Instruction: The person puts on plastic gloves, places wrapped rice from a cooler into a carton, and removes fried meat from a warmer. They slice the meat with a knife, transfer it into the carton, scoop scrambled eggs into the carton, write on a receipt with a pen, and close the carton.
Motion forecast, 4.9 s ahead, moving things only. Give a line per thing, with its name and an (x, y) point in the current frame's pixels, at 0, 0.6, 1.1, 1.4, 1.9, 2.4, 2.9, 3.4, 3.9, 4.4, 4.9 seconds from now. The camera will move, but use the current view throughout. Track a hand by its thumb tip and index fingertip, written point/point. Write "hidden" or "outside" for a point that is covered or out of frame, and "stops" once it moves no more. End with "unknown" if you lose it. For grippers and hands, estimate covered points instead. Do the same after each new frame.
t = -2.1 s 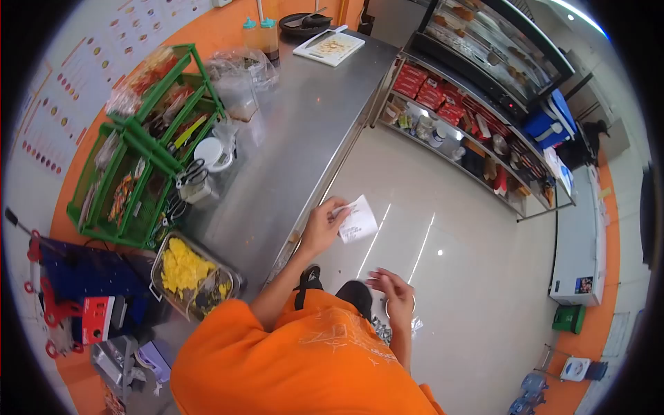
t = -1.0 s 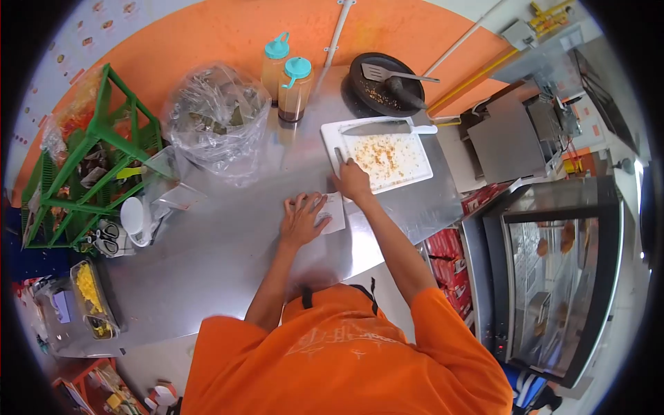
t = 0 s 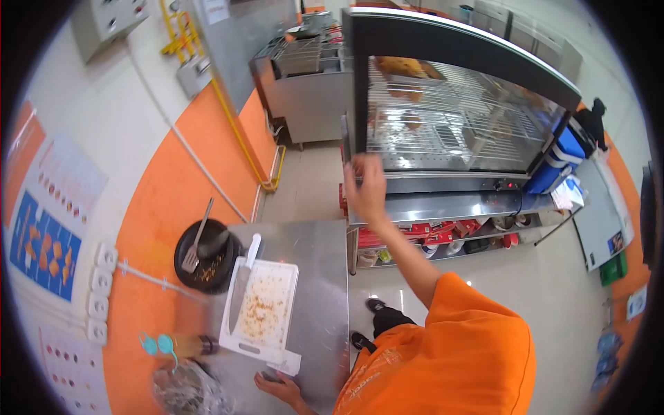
glass sliding door of the food warmer: (420, 114) (427, 134) hidden hidden hidden (443, 127) stops
left hand: (275, 372)/(255, 374) (283, 369)/(270, 378) unknown
right hand: (349, 170)/(354, 161) (402, 128)/(405, 126) unknown

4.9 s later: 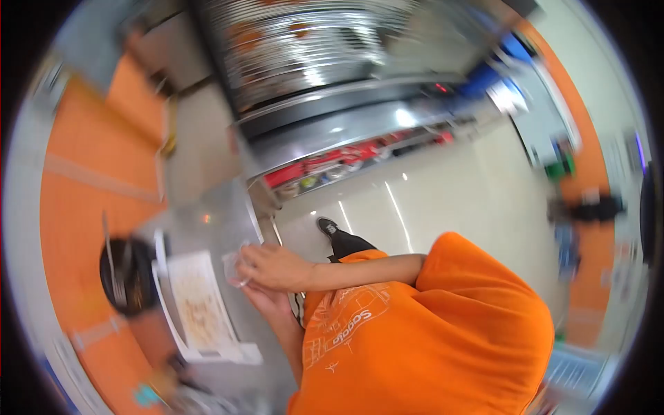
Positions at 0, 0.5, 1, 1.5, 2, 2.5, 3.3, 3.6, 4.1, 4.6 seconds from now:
left hand: (238, 276)/(242, 255) (326, 193)/(331, 183) (448, 144)/(449, 147) (489, 126)/(489, 138) (511, 129)/(513, 138) (517, 130)/(513, 131) (484, 212)/(480, 189) (470, 226)/(473, 200) (462, 204)/(471, 185) (479, 161)/(475, 159)
right hand: (255, 274)/(249, 264) (367, 206)/(363, 197) (481, 157)/(478, 150) (505, 149)/(503, 145) (527, 149)/(526, 143) (536, 144)/(535, 144) (508, 213)/(508, 212) (499, 226)/(500, 226) (498, 222)/(498, 221) (506, 185)/(502, 178)

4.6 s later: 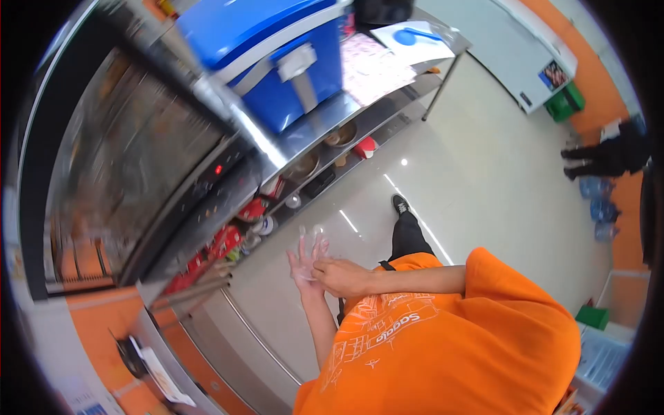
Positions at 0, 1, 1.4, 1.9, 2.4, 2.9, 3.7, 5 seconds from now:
left hand: (284, 252)/(299, 236) (396, 173)/(388, 178) (398, 176)/(393, 181) (378, 169)/(383, 172) (373, 164)/(380, 170) (376, 163)/(384, 170) (376, 160)/(384, 166) (384, 158)/(390, 164)
right hand: (327, 282)/(318, 272) (400, 184)/(398, 185) (402, 190)/(401, 191) (403, 188)/(401, 183) (404, 180)/(404, 180) (405, 187)/(403, 188) (401, 185)/(401, 180) (410, 184)/(408, 186)

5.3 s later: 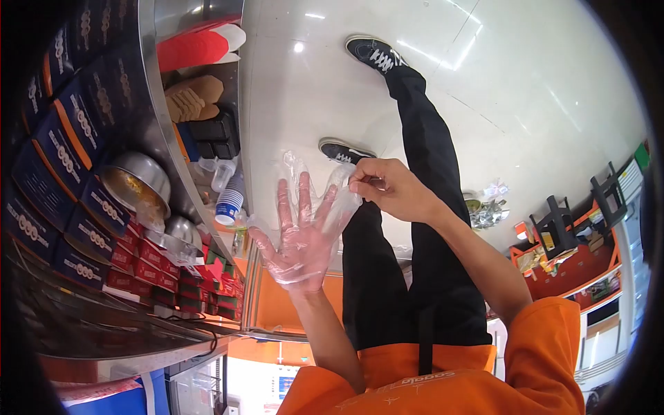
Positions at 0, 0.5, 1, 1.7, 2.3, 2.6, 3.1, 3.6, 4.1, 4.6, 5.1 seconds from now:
blue and orange food carton: (79, 268) (79, 268) (79, 268) (79, 268) (74, 264) (75, 263) (115, 276) outside outside outside outside
left hand: (246, 230)/(277, 180) (238, 239)/(255, 185) (248, 229)/(264, 183) (202, 249)/(198, 234) (81, 276)/(74, 284) (84, 277)/(84, 284) (161, 290)/(147, 300) outside outside outside outside
right hand: (354, 195)/(354, 196) (337, 271)/(322, 254) (337, 285)/(332, 276) (317, 298)/(301, 296) (339, 250)/(323, 247) (340, 244)/(327, 239) (307, 278)/(289, 254) outside/(280, 397) outside outside outside

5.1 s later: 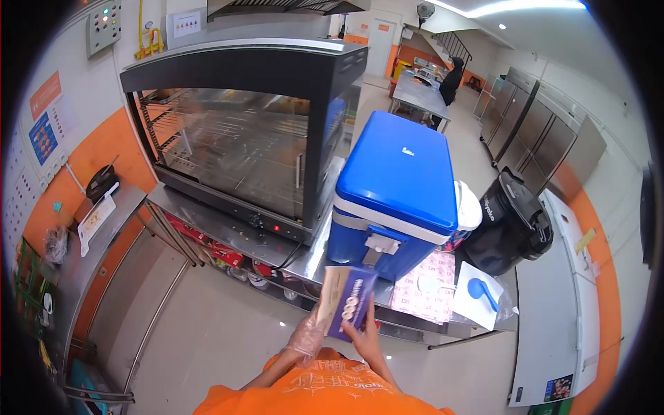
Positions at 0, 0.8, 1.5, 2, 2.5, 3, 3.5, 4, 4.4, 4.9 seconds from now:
blue and orange food carton: (347, 303) (288, 295) (289, 286) (287, 284) (324, 306) (320, 311) (324, 310) (318, 313) (325, 303) (334, 293)
blue cooler lid: (399, 169) (399, 169) (399, 169) (408, 173) (415, 143) (335, 101) (344, 98) stops
white wrapped rice portion: hidden hidden hidden hidden hidden (392, 206) (392, 206) (392, 214) (391, 220) (391, 220)
left hand: (324, 317)/(323, 302) (244, 286)/(261, 284) (280, 281)/(280, 292) (279, 274)/(280, 283) (313, 299)/(312, 299) (322, 323)/(322, 319) (324, 316)/(324, 312) (332, 306)/(332, 302) (325, 291)/(324, 287) (321, 283)/(320, 280)
right hand: (343, 324)/(371, 296) (333, 315)/(319, 299) (299, 312)/(303, 293) (448, 168)/(447, 184) (449, 108)/(443, 116) (380, 54)/(372, 61) (391, 176)/(388, 168) (391, 217)/(386, 204) (387, 218)/(390, 218) (394, 227)/(381, 219)

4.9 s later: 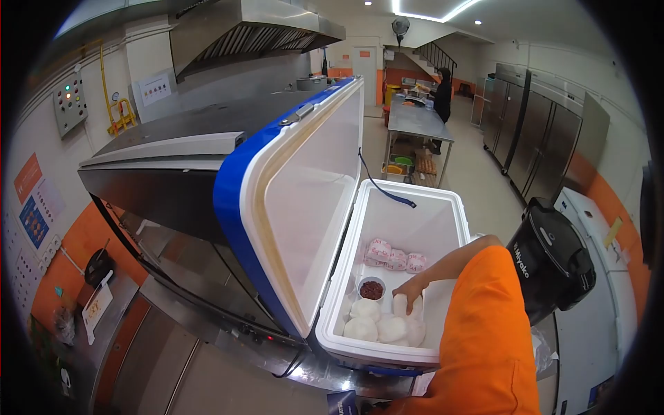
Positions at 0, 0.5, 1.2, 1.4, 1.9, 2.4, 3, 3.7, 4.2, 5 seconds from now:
blue and orange food carton: (342, 405) (330, 414) outside outside outside outside (208, 404) hidden hidden outside
blue cooler lid: (296, 197) (296, 197) (296, 197) (296, 197) (296, 197) (296, 197) (296, 197) (407, 228) (416, 263) (416, 263)
white wrapped rice portion: (406, 305) (426, 261) outside outside outside outside outside hidden hidden outside
left hand: (325, 401)/(325, 394) (318, 414)/(317, 406) outside outside outside outside outside/(202, 407) unknown
right hand: (409, 314)/(394, 302) (433, 276)/(420, 251) outside outside outside outside outside (422, 302)/(497, 256) (542, 376)/(546, 384) outside

